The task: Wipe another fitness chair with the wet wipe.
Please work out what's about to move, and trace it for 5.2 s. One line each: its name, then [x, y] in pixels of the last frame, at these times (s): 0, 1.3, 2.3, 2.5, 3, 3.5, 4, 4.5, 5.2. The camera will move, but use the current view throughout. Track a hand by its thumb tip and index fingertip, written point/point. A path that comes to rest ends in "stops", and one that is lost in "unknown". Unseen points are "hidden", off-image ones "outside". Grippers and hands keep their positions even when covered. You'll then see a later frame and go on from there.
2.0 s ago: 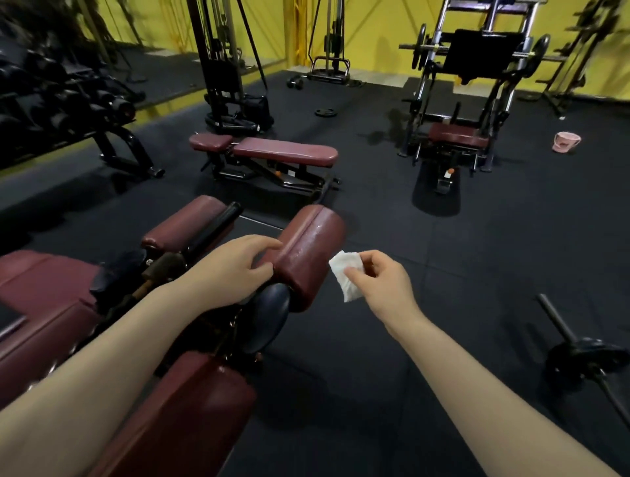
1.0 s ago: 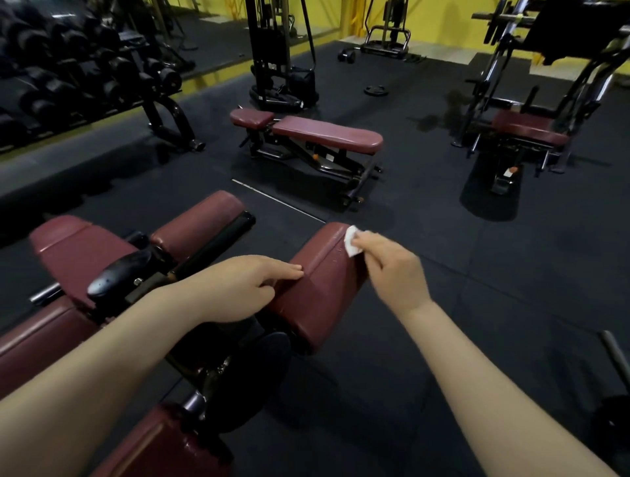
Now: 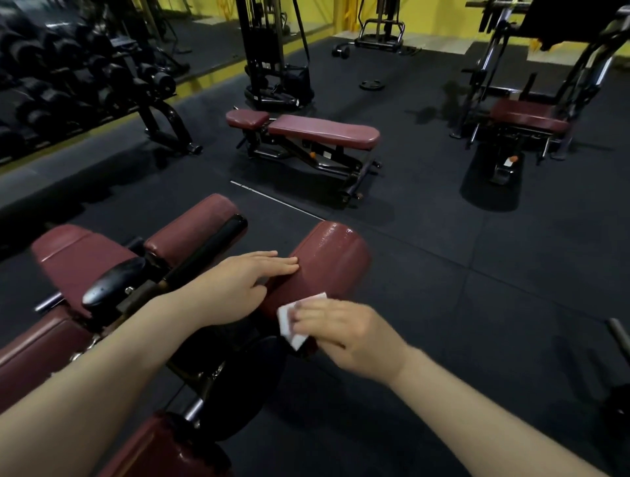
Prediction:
white wet wipe: [294, 319] [341, 239] [318, 260] [293, 291] [302, 279] [336, 235] [309, 261] [267, 336] outside
left hand: [250, 284]/[298, 261] [236, 283]/[285, 252] [241, 288]/[286, 257] [241, 286]/[282, 257] [241, 281]/[287, 256] [241, 286]/[285, 261] [235, 285]/[285, 261] [229, 284]/[278, 264] outside
right hand: [316, 322]/[295, 317] [359, 248]/[345, 236] [341, 262]/[322, 253] [312, 297]/[291, 290] [324, 275]/[305, 272] [354, 241]/[340, 232] [326, 266]/[307, 259] [294, 330]/[271, 325] outside

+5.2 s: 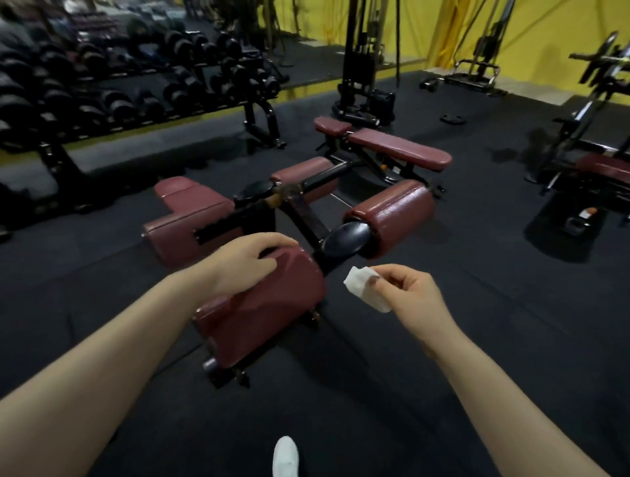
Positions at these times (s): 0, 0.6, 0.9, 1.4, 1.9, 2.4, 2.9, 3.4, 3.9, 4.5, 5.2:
white wet wipe: [365, 287] [123, 261] [70, 261] [156, 219] [231, 192] [159, 231] [174, 214] [184, 208] [168, 209] [161, 211] [214, 193]
left hand: [268, 261]/[299, 247] [34, 308]/[68, 284] outside/[25, 287] [99, 232]/[122, 221] [163, 199]/[182, 194] [184, 199]/[204, 202] [178, 201]/[203, 201] [179, 203]/[203, 199] [176, 206]/[203, 198] [175, 218]/[200, 207] [174, 210]/[201, 203]
right hand: [370, 276]/[362, 272] [132, 253]/[117, 252] [74, 253]/[64, 253] [161, 218]/[156, 214] [231, 199]/[231, 192] [162, 238]/[162, 228] [182, 223]/[181, 211] [186, 219]/[184, 210] [168, 221]/[166, 212] [173, 218]/[169, 214] [214, 211]/[210, 200]

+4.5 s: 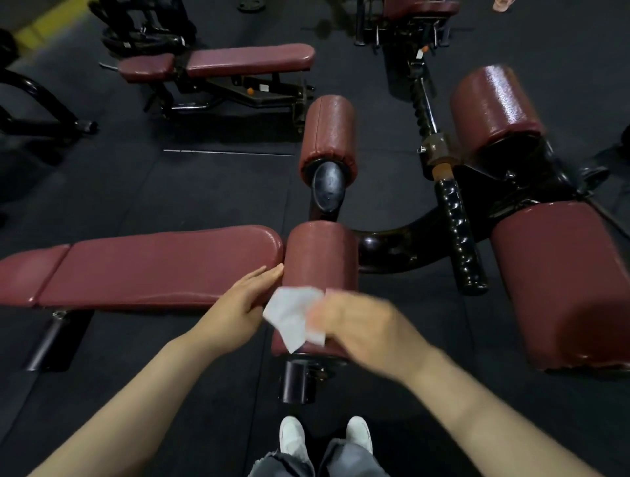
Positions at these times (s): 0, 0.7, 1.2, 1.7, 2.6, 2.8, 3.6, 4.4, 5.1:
white wet wipe: [294, 317] [317, 230] [313, 236] [324, 230] [326, 324] [340, 244] [301, 215] [301, 397] [203, 366]
left hand: [253, 308]/[282, 265] [247, 300]/[279, 259] [248, 313]/[282, 266] [252, 312]/[289, 262] [252, 312]/[282, 269] [266, 293]/[294, 240] [258, 314]/[281, 266] [266, 317]/[279, 273] [200, 337]/[210, 330]
right hand: [332, 309]/[313, 309] [343, 252]/[324, 243] [345, 244]/[329, 234] [355, 238]/[344, 223] [348, 341]/[333, 331] [366, 249]/[352, 225] [317, 217]/[316, 216] [330, 390]/[317, 394] [199, 375]/[229, 339]

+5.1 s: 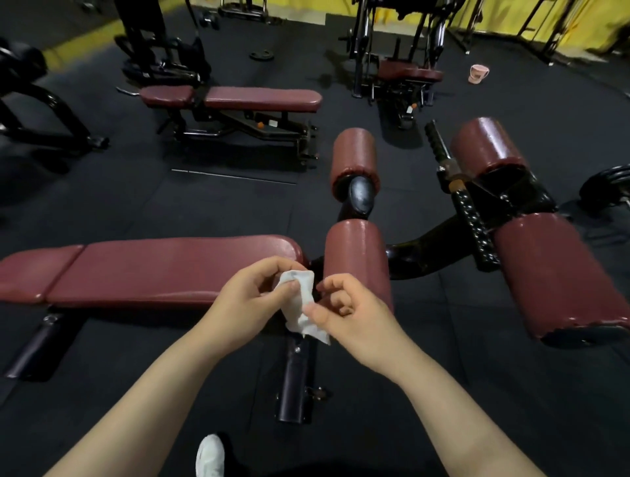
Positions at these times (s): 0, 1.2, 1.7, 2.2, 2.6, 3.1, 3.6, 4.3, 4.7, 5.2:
white wet wipe: [300, 305] [304, 184] [353, 157] [356, 153] [362, 141] [351, 133] [357, 127] [364, 144] [358, 124] [366, 141]
left hand: [297, 283]/[309, 276] [266, 185]/[280, 177] [305, 164]/[319, 158] [312, 158]/[328, 153] [330, 157]/[349, 141] [321, 167]/[344, 147] [324, 166]/[348, 138] [323, 173]/[347, 142] [321, 172]/[342, 142] [317, 179]/[342, 147]
right hand: [303, 306]/[314, 290] [305, 185]/[308, 175] [360, 153]/[356, 153] [358, 153]/[352, 158] [366, 143]/[365, 147] [357, 132]/[358, 132] [360, 128]/[360, 130] [368, 151]/[362, 144] [359, 124]/[364, 125] [363, 141]/[368, 143]

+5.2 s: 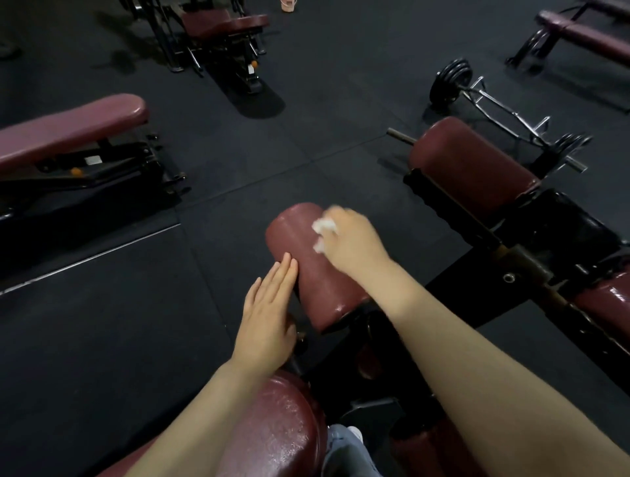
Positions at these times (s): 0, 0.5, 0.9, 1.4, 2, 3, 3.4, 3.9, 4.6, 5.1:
white wet wipe: [324, 232] [327, 258] [335, 265] [326, 254] [354, 266] [296, 203] [303, 230] [341, 267] [411, 432] outside
left hand: [280, 324]/[291, 258] [275, 328]/[288, 263] [282, 313]/[297, 245] [276, 328]/[289, 261] [275, 319]/[283, 252] [283, 299]/[286, 237] [275, 315]/[277, 253] [274, 312]/[277, 252] [368, 437]/[394, 371] outside
right hand: [321, 236]/[325, 232] [331, 252]/[326, 251] [350, 275]/[335, 270] [341, 264]/[331, 260] [366, 277]/[356, 274] [308, 210]/[306, 204] [308, 231]/[307, 227] [354, 274]/[345, 264] [420, 443]/[407, 408] outside

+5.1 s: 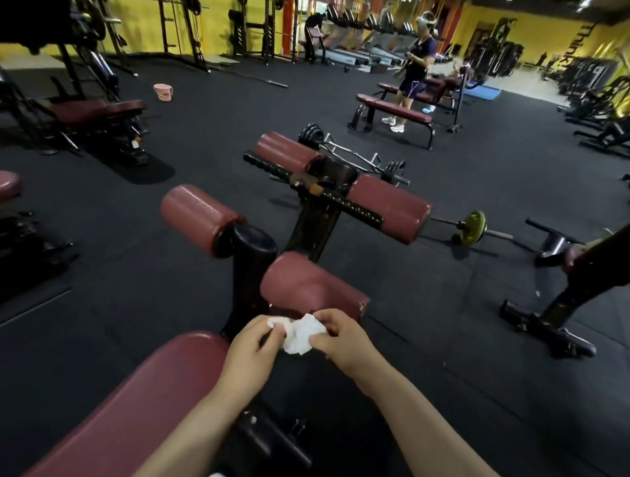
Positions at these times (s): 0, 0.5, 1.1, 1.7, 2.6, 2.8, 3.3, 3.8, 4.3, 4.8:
white wet wipe: [298, 332] [250, 458] outside outside [178, 367] [194, 327] [173, 342] [99, 387] outside [179, 343]
left hand: [280, 327]/[294, 335] [236, 416]/[241, 442] outside outside [96, 423]/[122, 394] [82, 441]/[88, 411] outside/[46, 467] outside outside outside
right hand: [310, 338]/[307, 320] [263, 450]/[262, 447] outside outside/[123, 438] [183, 363]/[176, 368] [199, 322]/[194, 323] [177, 343]/[179, 334] [90, 383]/[100, 381] outside [172, 348]/[176, 336]

